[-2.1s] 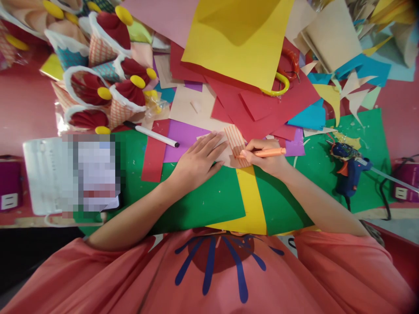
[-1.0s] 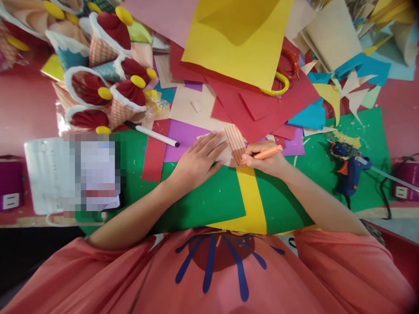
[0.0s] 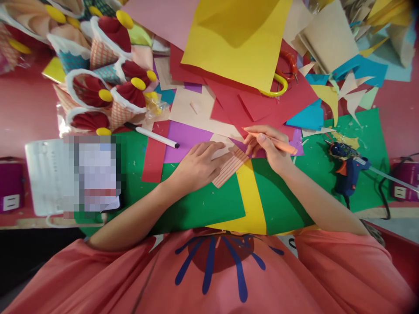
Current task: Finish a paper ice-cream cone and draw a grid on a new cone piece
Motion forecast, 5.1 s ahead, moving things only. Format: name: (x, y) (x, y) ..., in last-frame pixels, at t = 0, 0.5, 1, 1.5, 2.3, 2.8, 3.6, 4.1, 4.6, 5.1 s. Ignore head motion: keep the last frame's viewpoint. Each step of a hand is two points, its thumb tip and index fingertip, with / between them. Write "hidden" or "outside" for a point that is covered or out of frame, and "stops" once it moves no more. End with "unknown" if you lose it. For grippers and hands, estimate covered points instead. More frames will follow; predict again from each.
orange marker pen: (271, 140) (272, 139) (251, 159) (246, 165) (272, 148) (268, 145) stops
beige paper cone piece with orange lines: (227, 160) (230, 162) (219, 180) (217, 189) (222, 165) (232, 163) (236, 164) stops
left hand: (219, 163)/(232, 153) (227, 169)/(230, 158) (219, 165)/(216, 157) (223, 178)/(217, 171) (222, 164)/(227, 156) (232, 169)/(235, 154) (229, 172)/(234, 159) stops
right hand: (256, 134)/(244, 131) (269, 129)/(246, 123) (232, 161)/(229, 156) (233, 161)/(227, 161) (263, 140)/(249, 132) (251, 138)/(247, 137) (248, 142)/(249, 148) (246, 141)/(248, 149) (244, 141)/(249, 151) (247, 142)/(251, 152)

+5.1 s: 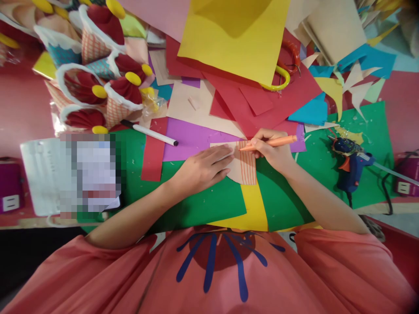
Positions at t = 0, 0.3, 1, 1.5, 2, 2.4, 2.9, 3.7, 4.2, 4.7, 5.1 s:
orange marker pen: (268, 144) (266, 145) (265, 146) (265, 147) (265, 147) (269, 147) (265, 149) (265, 151) stops
beige paper cone piece with orange lines: (238, 160) (238, 158) (237, 157) (236, 152) (236, 152) (235, 147) stops
right hand: (247, 138)/(252, 149) (247, 138)/(251, 148) (245, 142)/(249, 150) (247, 142)/(250, 150) (245, 142)/(247, 151) (249, 141)/(250, 151) (244, 145)/(247, 154) (245, 148)/(249, 157) (245, 151)/(253, 160) (244, 155)/(255, 163) (245, 156)/(254, 163)

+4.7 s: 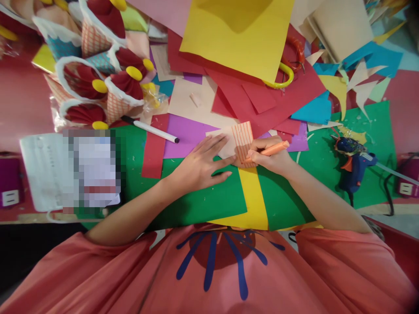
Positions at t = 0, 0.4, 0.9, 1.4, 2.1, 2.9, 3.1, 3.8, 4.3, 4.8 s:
orange marker pen: (268, 152) (267, 153) (268, 152) (268, 153) (275, 144) (267, 143) (268, 143) stops
beige paper cone piece with orange lines: (236, 146) (236, 146) (236, 146) (237, 146) (241, 154) (244, 158) (244, 158) (244, 158) (242, 153) (242, 153)
left hand: (228, 171)/(235, 159) (228, 171)/(235, 159) (228, 171)/(234, 159) (229, 170)/(234, 159) (231, 178)/(238, 165) (231, 181)/(239, 168) (231, 181)/(239, 168) (232, 181)/(239, 168) (230, 175)/(238, 159) (230, 174)/(238, 158)
right hand: (246, 153)/(257, 161) (246, 154)/(256, 162) (246, 154)/(254, 163) (248, 156)/(256, 164) (256, 134)/(249, 138) (249, 136)/(245, 143) (249, 136)/(245, 144) (249, 138)/(245, 146) (253, 138)/(254, 146) (249, 141)/(255, 150)

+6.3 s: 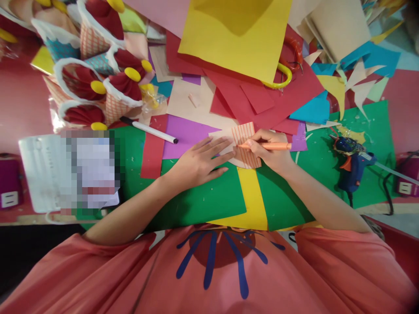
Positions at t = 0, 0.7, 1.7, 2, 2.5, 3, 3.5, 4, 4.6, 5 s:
orange marker pen: (264, 146) (265, 147) (266, 149) (267, 149) (267, 151) (268, 152) (277, 144) (268, 145) stops
beige paper cone piece with orange lines: (238, 146) (237, 142) (237, 142) (236, 142) (236, 142) (236, 142) (244, 154) (246, 161) stops
left hand: (225, 167)/(236, 154) (225, 169)/(235, 153) (224, 169)/(236, 159) (225, 169)/(235, 159) (225, 170)/(236, 160) (224, 170)/(236, 160) (229, 179)/(238, 163) (231, 183)/(240, 166) stops
right hand: (245, 141)/(249, 149) (246, 142)/(251, 151) (245, 147)/(254, 156) (246, 147)/(254, 156) (246, 149)/(258, 159) (247, 152)/(258, 161) (259, 135)/(255, 142) (249, 138)/(251, 147) (248, 137)/(250, 146) (249, 138)/(253, 149)

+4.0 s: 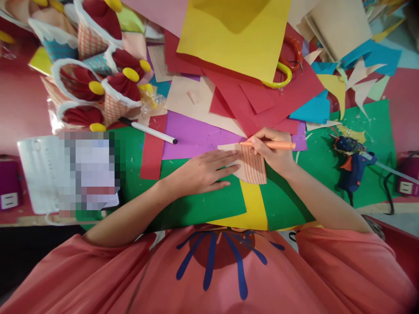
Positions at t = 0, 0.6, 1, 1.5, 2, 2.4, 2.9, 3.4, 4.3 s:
orange marker pen: (268, 145) (267, 144) (268, 144) (279, 147) (267, 144) (268, 145) (275, 147) (265, 144) (269, 146)
beige paper cone piece with orange lines: (245, 161) (245, 162) (245, 161) (244, 156) (243, 157) (243, 157) (244, 154) (242, 148) (241, 143)
left hand: (231, 183)/(239, 166) (230, 183)/(240, 167) (230, 183)/(240, 167) (229, 180)/(238, 162) (228, 175)/(235, 157) (228, 176)/(235, 157) (228, 171)/(235, 155) (227, 167)/(234, 152) (226, 165)/(235, 147)
right hand: (249, 138)/(250, 147) (248, 137)/(250, 147) (249, 139)/(253, 149) (262, 134)/(257, 142) (248, 138)/(251, 147) (248, 139)/(252, 149) (259, 137)/(255, 144) (247, 137)/(248, 146) (251, 139)/(251, 148)

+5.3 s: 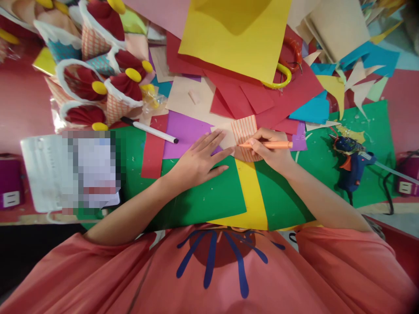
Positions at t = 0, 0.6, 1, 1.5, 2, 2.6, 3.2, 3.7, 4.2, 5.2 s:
orange marker pen: (266, 145) (266, 145) (267, 146) (268, 147) (268, 149) (276, 146) (267, 142) stops
beige paper cone piece with orange lines: (239, 140) (239, 140) (239, 140) (239, 140) (240, 140) (246, 154) (247, 158) (247, 158) (247, 158) (246, 151)
left hand: (226, 166)/(233, 149) (226, 167)/(233, 150) (226, 167)/(233, 150) (226, 167)/(233, 150) (226, 167)/(233, 150) (228, 173)/(236, 156) (229, 176)/(237, 161) (229, 176)/(236, 160) (230, 176)/(236, 160) (229, 171)/(235, 155)
right hand: (247, 140)/(250, 148) (247, 141)/(250, 150) (247, 142)/(251, 151) (247, 144)/(253, 154) (247, 149)/(255, 159) (259, 134)/(256, 143) (249, 135)/(251, 144) (248, 136)/(250, 146) stops

